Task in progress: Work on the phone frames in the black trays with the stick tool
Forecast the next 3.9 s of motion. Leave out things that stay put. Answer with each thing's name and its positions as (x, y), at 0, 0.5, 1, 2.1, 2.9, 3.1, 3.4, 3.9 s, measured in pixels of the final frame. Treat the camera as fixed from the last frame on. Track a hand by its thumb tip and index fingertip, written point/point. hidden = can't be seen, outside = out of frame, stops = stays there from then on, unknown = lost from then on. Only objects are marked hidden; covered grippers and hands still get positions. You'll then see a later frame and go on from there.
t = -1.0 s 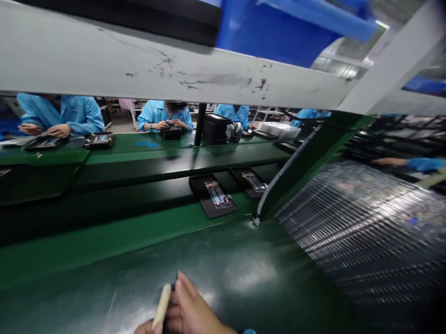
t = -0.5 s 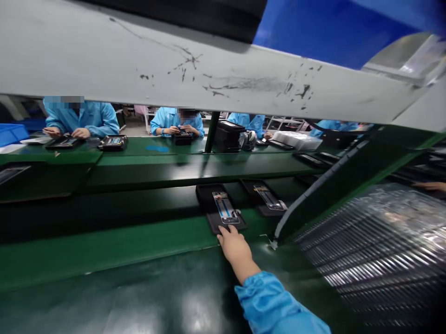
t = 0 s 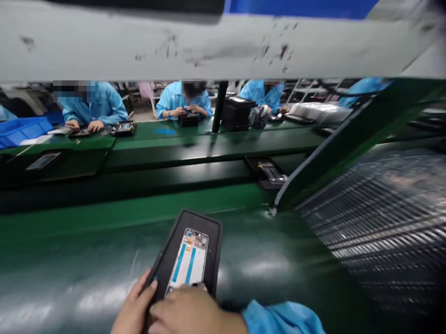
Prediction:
cream stick tool: hidden hidden hidden hidden hidden (221, 333) outside outside
black tray: (187, 267) (169, 313) (154, 311) (168, 310) stops
phone frame with blue strips: (189, 262) (172, 326) (161, 306) (159, 312) (163, 316) stops
left hand: (154, 281)/(155, 269) outside/(139, 316) outside/(173, 322) outside outside outside outside outside
right hand: (144, 331)/(148, 330) (184, 295)/(182, 273) (174, 273)/(174, 259) (198, 319)/(189, 308) outside/(187, 318) (214, 300)/(213, 287) (205, 322)/(200, 304) outside/(202, 317)

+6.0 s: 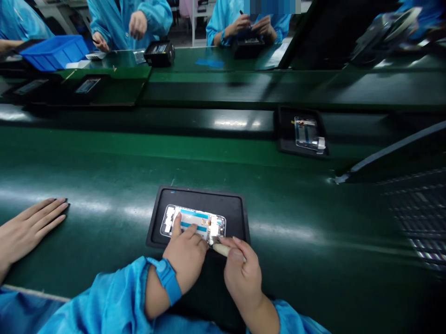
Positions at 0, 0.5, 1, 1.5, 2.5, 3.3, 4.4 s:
cream stick tool: (223, 250) (222, 251) (224, 250) (225, 250) (220, 250) (227, 233) (223, 230)
left hand: (203, 242)/(207, 245) (203, 243)/(206, 246) (199, 244)/(205, 246) (200, 242)/(205, 245) (200, 244)/(211, 248) (198, 215)/(202, 207) (203, 222)/(205, 223)
right hand: (232, 248)/(226, 238) (231, 250)/(223, 242) (236, 249)/(231, 238) (237, 248)/(234, 238) (226, 245)/(217, 242) (247, 216)/(235, 214) (239, 212)/(228, 213)

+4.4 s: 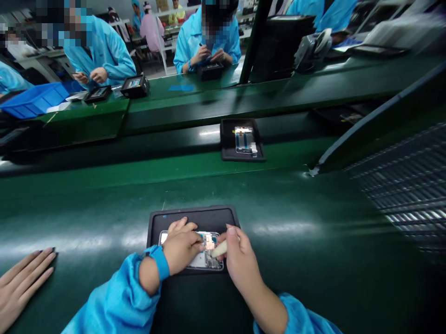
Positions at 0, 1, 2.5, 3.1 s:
cream stick tool: (220, 249) (216, 241) hidden (214, 236)
left hand: (200, 243)/(203, 243) (201, 241)/(203, 239) (194, 245)/(209, 237) (190, 234)/(197, 240)
right hand: (230, 226)/(222, 228) (227, 223)/(219, 221) (194, 236)/(191, 240) (223, 217)/(217, 216)

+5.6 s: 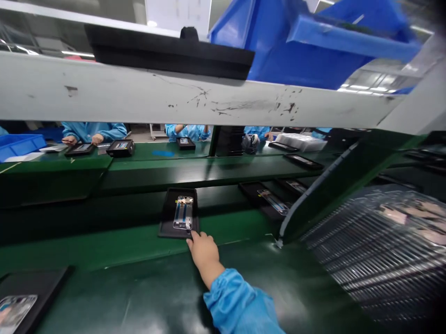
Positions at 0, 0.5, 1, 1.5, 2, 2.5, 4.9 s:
black tray: (179, 213) (158, 288) outside outside outside stops
phone frame with blue strips and yellow tab: (183, 212) (165, 285) outside outside outside stops
right hand: (191, 240)/(191, 234) (154, 331)/(162, 329) outside outside outside outside unknown

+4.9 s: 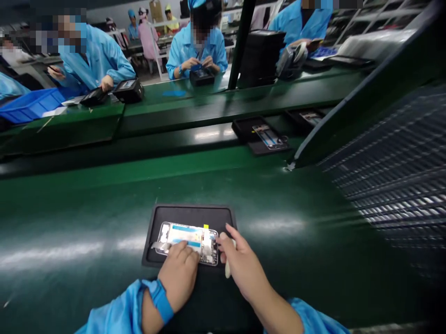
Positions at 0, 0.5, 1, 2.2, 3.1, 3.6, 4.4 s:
cream stick tool: hidden (214, 258) (214, 260) (210, 260) (218, 256) (222, 254) (216, 246)
left hand: (193, 258)/(200, 256) (192, 260)/(200, 258) (195, 260)/(200, 259) (196, 257)/(202, 260) (194, 260)/(201, 257) (197, 258)/(202, 260) (194, 239)/(195, 241)

